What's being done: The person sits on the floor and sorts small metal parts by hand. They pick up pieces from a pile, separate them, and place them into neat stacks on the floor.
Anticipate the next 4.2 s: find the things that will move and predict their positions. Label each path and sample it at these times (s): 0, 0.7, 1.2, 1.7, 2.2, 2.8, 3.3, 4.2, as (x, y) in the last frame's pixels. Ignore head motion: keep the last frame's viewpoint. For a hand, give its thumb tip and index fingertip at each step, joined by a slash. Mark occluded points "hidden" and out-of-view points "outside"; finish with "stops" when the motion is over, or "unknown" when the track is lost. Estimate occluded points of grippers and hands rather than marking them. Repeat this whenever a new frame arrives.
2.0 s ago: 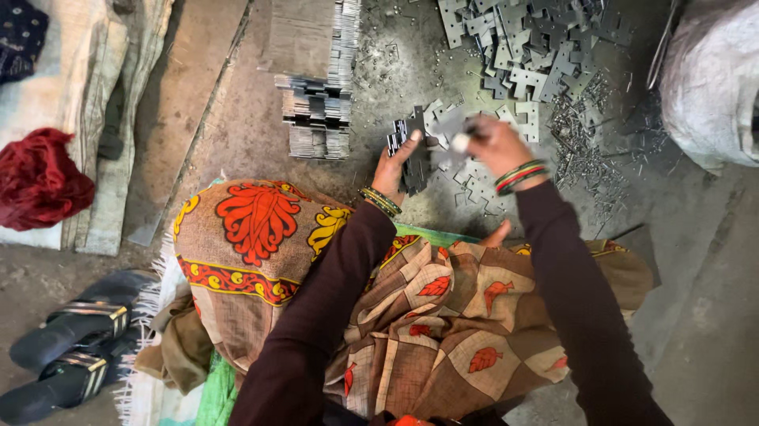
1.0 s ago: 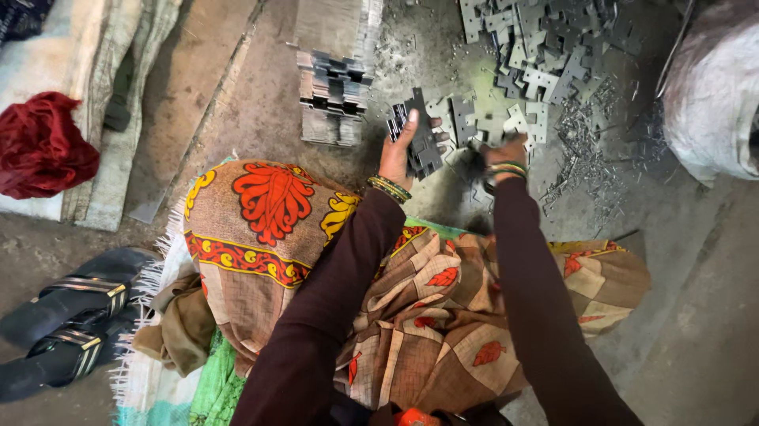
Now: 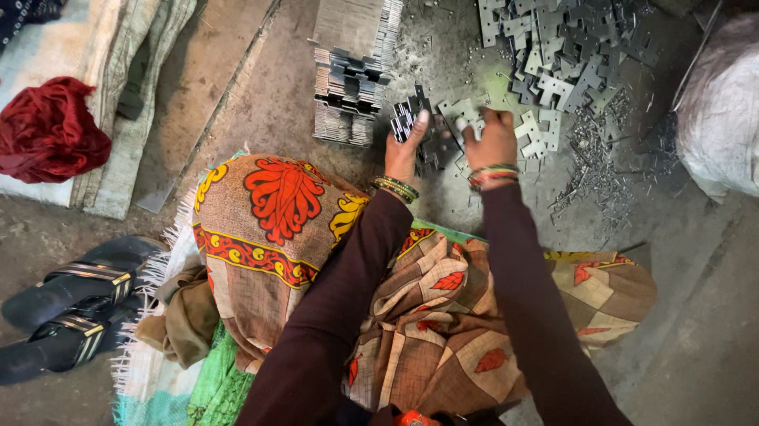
bundle of notched metal hinge plates: (414, 124) (416, 126) (447, 157) (432, 143) (439, 134) (428, 134) (431, 125) (445, 130)
left hand: (422, 121)/(424, 117) (424, 122)/(419, 113) (432, 124)/(463, 134) (433, 124)/(444, 126) (434, 120)/(450, 114) (423, 119)/(432, 113) (429, 126)/(435, 113) (416, 115)/(457, 109)
right hand: (465, 131)/(482, 117) (494, 133)/(483, 102) (510, 135)/(517, 109) (496, 164)/(499, 158) (510, 147)/(526, 138) (499, 155)/(510, 143) (474, 142)/(463, 121) (501, 167)/(512, 138)

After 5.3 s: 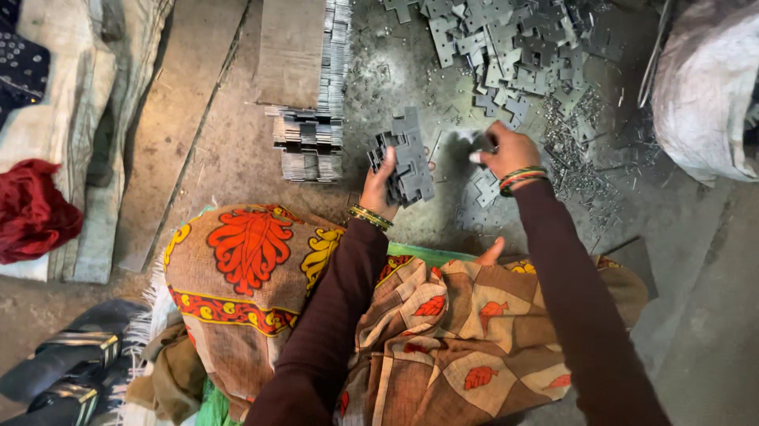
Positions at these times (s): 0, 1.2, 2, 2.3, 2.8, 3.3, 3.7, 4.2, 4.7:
bundle of notched metal hinge plates: (404, 160) (414, 154) (402, 162) (385, 169) (383, 177) (392, 182) (410, 177) (417, 193) (429, 184)
left hand: (388, 148)/(412, 140) (390, 145)/(410, 136) (369, 149)/(398, 142) (342, 153)/(377, 137) (338, 159)/(373, 140) (357, 159)/(382, 144) (384, 159)/(404, 144) (405, 220)/(384, 152) (412, 206)/(418, 154)
right hand: (474, 157)/(483, 134) (516, 177)/(510, 153) (462, 166)/(458, 144) (398, 205)/(404, 191) (476, 196)/(479, 185) (499, 166)/(507, 161) (414, 195)/(437, 162) (430, 214)/(437, 173) (418, 205)/(455, 164)

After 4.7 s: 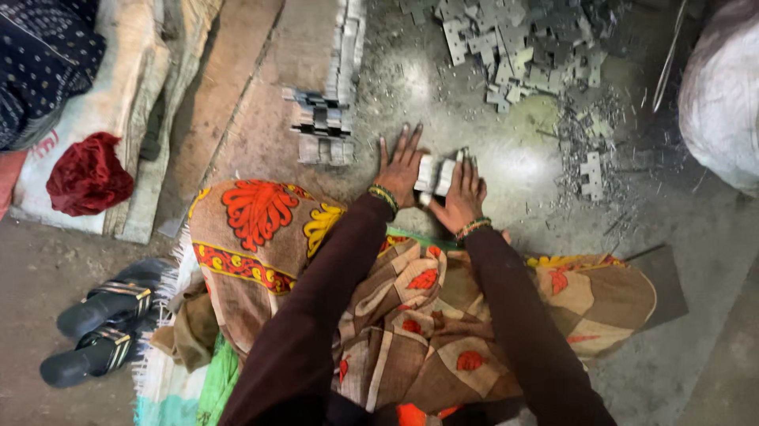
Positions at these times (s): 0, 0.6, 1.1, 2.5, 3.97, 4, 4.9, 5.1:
bundle of notched metal hinge plates: (435, 175) (430, 126) outside outside outside outside hidden hidden
left hand: (421, 198)/(425, 148) (410, 161)/(408, 102) (323, 30)/outside outside outside outside (438, 148)/(445, 137) (428, 147)/(435, 133)
right hand: (429, 200)/(463, 160) (429, 157)/(454, 91) (341, 17)/outside (334, 12)/outside (339, 1)/outside (352, 12)/outside (620, 98)/(626, 81) (620, 68)/(645, 32)

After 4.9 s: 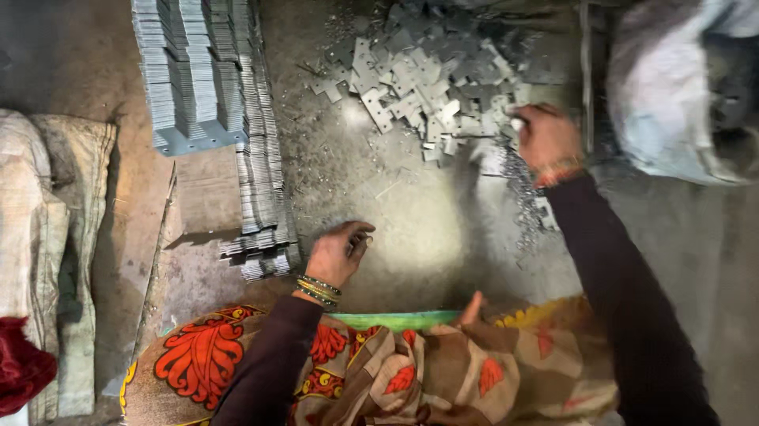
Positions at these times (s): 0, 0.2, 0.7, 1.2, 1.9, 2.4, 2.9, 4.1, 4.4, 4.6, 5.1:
small bundle of notched metal hinge plates: hidden hidden hidden hidden (353, 246) (324, 267) (315, 259) (318, 264) (324, 267) (359, 281) (348, 281)
left hand: (366, 242)/(369, 228) (355, 243)/(358, 226) (357, 244)/(358, 229) (358, 250)/(361, 236) (325, 223)/(356, 225) (327, 304)/(325, 266) (306, 241)/(326, 242) (272, 254)/(328, 242) (293, 242)/(344, 246) (331, 251)/(376, 264) (328, 249)/(375, 261)
right hand: (535, 124)/(537, 106) (528, 83)/(542, 44) (535, 38)/(534, 31) (461, 97)/(462, 82) (408, 180)/(406, 150) (418, 209)/(417, 190) (420, 218)/(431, 206) (401, 224)/(418, 212) (412, 229)/(419, 221) (423, 216)/(420, 195) (440, 206)/(437, 191)

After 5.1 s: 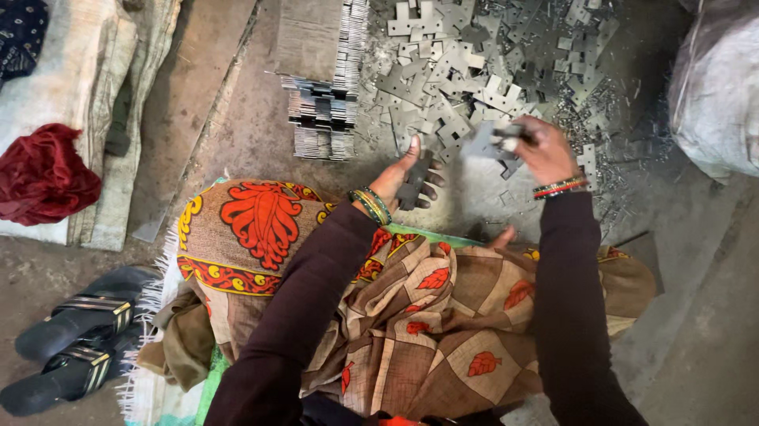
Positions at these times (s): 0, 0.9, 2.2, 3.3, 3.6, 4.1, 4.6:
small bundle of notched metal hinge plates: (415, 178) (418, 157) (402, 168) (411, 163) (390, 147) (381, 145) (396, 150)
left hand: (411, 138)/(442, 168) (407, 130)/(431, 147) (393, 133)/(423, 143) (405, 128)/(435, 152) (381, 119)/(406, 126) (355, 121)/(395, 121) (376, 120)/(412, 125)
right hand: (510, 139)/(510, 124) (453, 120)/(472, 101) (497, 184)/(505, 168) (482, 128)/(486, 114) (477, 117)/(491, 108) (437, 175)/(426, 145) (482, 138)/(492, 117)

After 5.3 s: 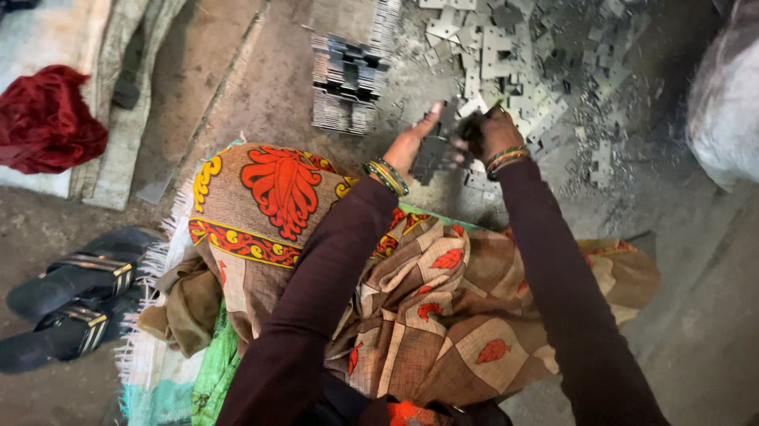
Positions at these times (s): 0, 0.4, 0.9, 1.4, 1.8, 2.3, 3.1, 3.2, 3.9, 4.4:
small bundle of notched metal hinge plates: (433, 144) (454, 134) (429, 138) (422, 136) (425, 140) (432, 139) (417, 125) (415, 128) (408, 113) (404, 112)
left hand: (433, 111)/(455, 129) (457, 151)/(433, 130) (441, 118)/(446, 120) (436, 109)/(442, 123) (409, 100)/(444, 115) (406, 100)/(450, 113) (417, 97)/(438, 104) (412, 96)/(432, 104) (412, 94)/(422, 94) (416, 102)/(420, 103)
right hand: (477, 150)/(477, 124) (496, 125)/(501, 110) (500, 119)/(511, 109) (525, 105)/(528, 93) (492, 137)/(501, 119) (512, 112)/(535, 103) (471, 83)/(468, 57) (477, 85)/(479, 69) (470, 80)/(473, 71) (460, 19)/outside

